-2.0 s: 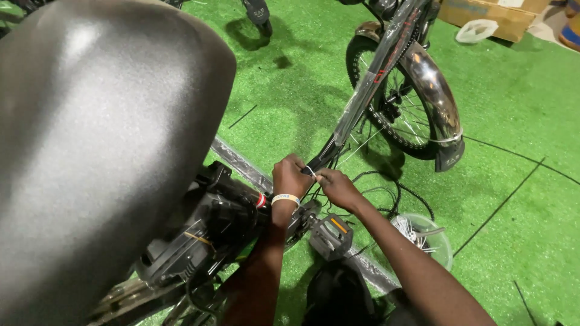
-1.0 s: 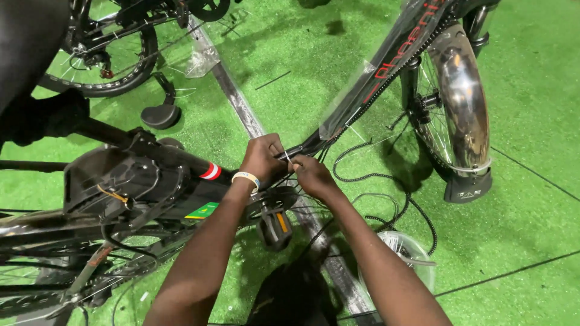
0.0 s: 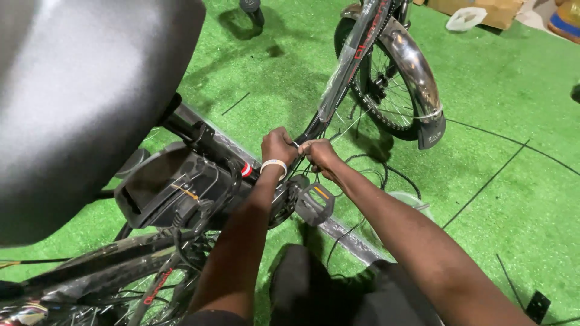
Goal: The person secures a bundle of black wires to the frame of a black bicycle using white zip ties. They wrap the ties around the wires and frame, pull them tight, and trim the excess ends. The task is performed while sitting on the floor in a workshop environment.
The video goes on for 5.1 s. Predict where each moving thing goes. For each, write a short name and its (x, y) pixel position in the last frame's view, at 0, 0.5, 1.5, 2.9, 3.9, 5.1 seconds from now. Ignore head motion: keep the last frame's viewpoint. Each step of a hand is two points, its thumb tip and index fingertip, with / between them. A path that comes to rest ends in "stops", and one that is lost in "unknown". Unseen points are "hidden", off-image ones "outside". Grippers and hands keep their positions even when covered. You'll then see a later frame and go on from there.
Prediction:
white zip tie: (296, 145) (301, 139) (328, 151) stops
left hand: (295, 150)/(290, 144) (295, 148)/(289, 143) (288, 151)/(285, 143) (280, 170)/(272, 163) (279, 170)/(271, 161) (272, 152)/(267, 152)
right hand: (306, 148)/(299, 151) (309, 146)/(300, 151) (396, 216)/(396, 214) (401, 223)/(400, 224) (366, 178)/(362, 173) (287, 178)/(271, 175)

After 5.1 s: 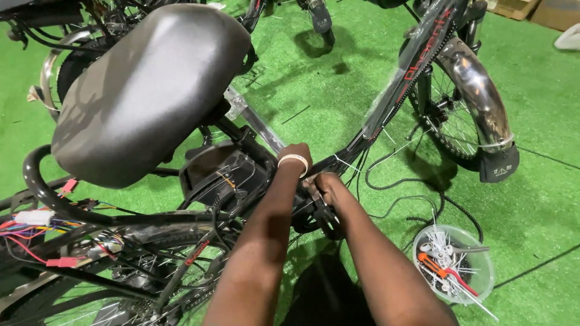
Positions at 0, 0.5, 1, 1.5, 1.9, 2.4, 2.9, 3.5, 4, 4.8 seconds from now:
white zip tie: hidden (311, 185) (325, 186) (325, 186) (321, 181) (321, 164) (319, 163) (317, 163) (318, 166) (319, 170)
left hand: (304, 158)/(301, 157) (301, 159)/(295, 153) (299, 157)/(296, 152) (299, 156)/(295, 151) (304, 160)/(302, 158) (311, 162)/(309, 160) (313, 166)/(313, 157) (312, 166)/(314, 158) (311, 164)/(314, 158) (315, 166)/(316, 162)
right hand: (320, 185)/(306, 180) (315, 185)/(313, 183) (322, 187)/(323, 181) (329, 188)/(331, 190) (316, 181)/(316, 185) (320, 165)/(322, 164) (320, 164)/(319, 160) (319, 167)/(316, 164) (320, 168)/(320, 169) (321, 171)/(318, 178)

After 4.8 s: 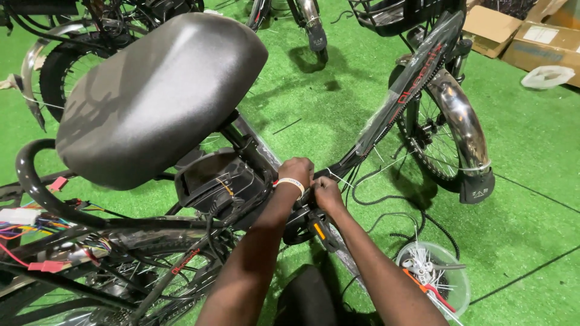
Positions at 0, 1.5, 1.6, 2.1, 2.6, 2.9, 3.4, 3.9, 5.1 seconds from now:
white zip tie: (314, 182) (315, 190) (314, 187) (313, 192) (307, 188) (303, 194) (306, 192) stops
left hand: (310, 178)/(311, 174) (307, 189)/(296, 178) (304, 186)/(295, 179) (306, 190)/(299, 177) (304, 186)/(297, 184) (306, 198)/(292, 184) (299, 188)/(288, 179) (292, 173)/(289, 171) (298, 186)/(290, 174)
right hand: (316, 184)/(312, 191) (319, 192)/(314, 194) (320, 192)/(315, 194) (317, 201)/(310, 197) (310, 200)/(305, 198) (304, 202)/(299, 200) (313, 198)/(308, 203) (309, 196)/(304, 199) (307, 194)/(302, 197)

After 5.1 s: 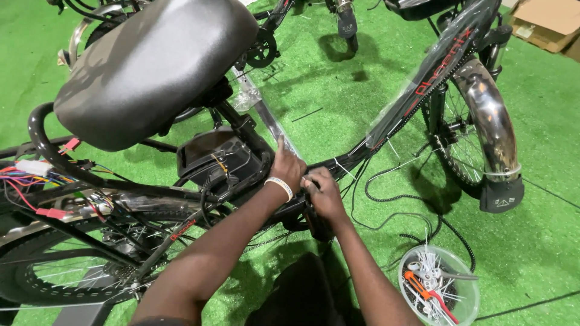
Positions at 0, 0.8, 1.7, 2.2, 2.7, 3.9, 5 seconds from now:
white zip tie: (310, 180) (303, 178) (293, 175) (292, 174) (297, 172) hidden (304, 179)
left hand: (300, 175)/(295, 164) (306, 180)/(295, 161) (298, 189)/(292, 182) (295, 187)/(293, 185) (300, 189)/(298, 189) (323, 174)/(325, 169) (268, 220)/(274, 201)
right hand: (306, 184)/(302, 186) (305, 183)/(300, 185) (305, 175)/(300, 177) (307, 169)/(300, 169) (310, 164)/(304, 164) (343, 175)/(340, 173) (361, 213)/(360, 210)

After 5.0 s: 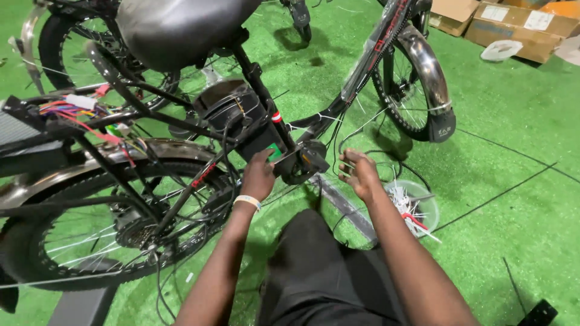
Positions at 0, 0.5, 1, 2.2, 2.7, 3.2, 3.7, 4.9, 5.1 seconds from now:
black bicycle pedal with crank: (313, 158) (294, 175) (287, 194) (292, 204) (312, 195) (322, 198) stops
clear plastic tub of zip ties and tools: (410, 208) (410, 208) (410, 208) (410, 208) (410, 208) (404, 201) (402, 203) (384, 222) (384, 222)
left hand: (271, 166)/(274, 150) (230, 144)/(218, 107) (224, 139)/(195, 123) (217, 132)/(196, 130) (218, 134)/(198, 129) (217, 130)/(200, 122) (209, 133)/(194, 127) (229, 130)/(209, 121) (226, 128)/(208, 120)
right hand: (346, 151)/(345, 150) (292, 176)/(299, 172) (285, 195)/(292, 195) (288, 211)/(300, 202) (300, 198)/(307, 189) (374, 209)/(375, 212) (396, 224)/(394, 223) (368, 198)/(374, 203) (359, 198)/(366, 199)

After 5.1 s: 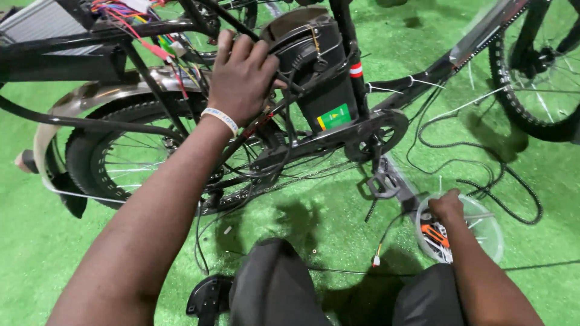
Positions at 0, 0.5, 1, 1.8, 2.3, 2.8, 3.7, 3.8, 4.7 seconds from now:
white zip tie: (440, 186) (424, 189) (515, 192) (472, 116) hidden hidden (415, 145) (423, 136) (410, 140)
thin black wires: (421, 116) (421, 116) (421, 116) (421, 116) (420, 121) (401, 129) (385, 132) (390, 128) (393, 129)
left hand: (285, 77)/(266, 64) (282, 80)/(266, 68) (275, 84)/(258, 74) (278, 96)/(263, 79) (248, 125)/(234, 90) (321, 128)/(317, 127) (376, 96)/(369, 105) (379, 91)/(371, 100) (389, 85)/(373, 94)
right hand: (424, 197)/(432, 200) (428, 202)/(430, 202) (498, 200)/(495, 198) (458, 112)/(452, 119) (416, 126)/(407, 132) (391, 134)/(385, 145) (413, 156)/(404, 154) (415, 144)/(408, 143) (422, 143)/(414, 138)

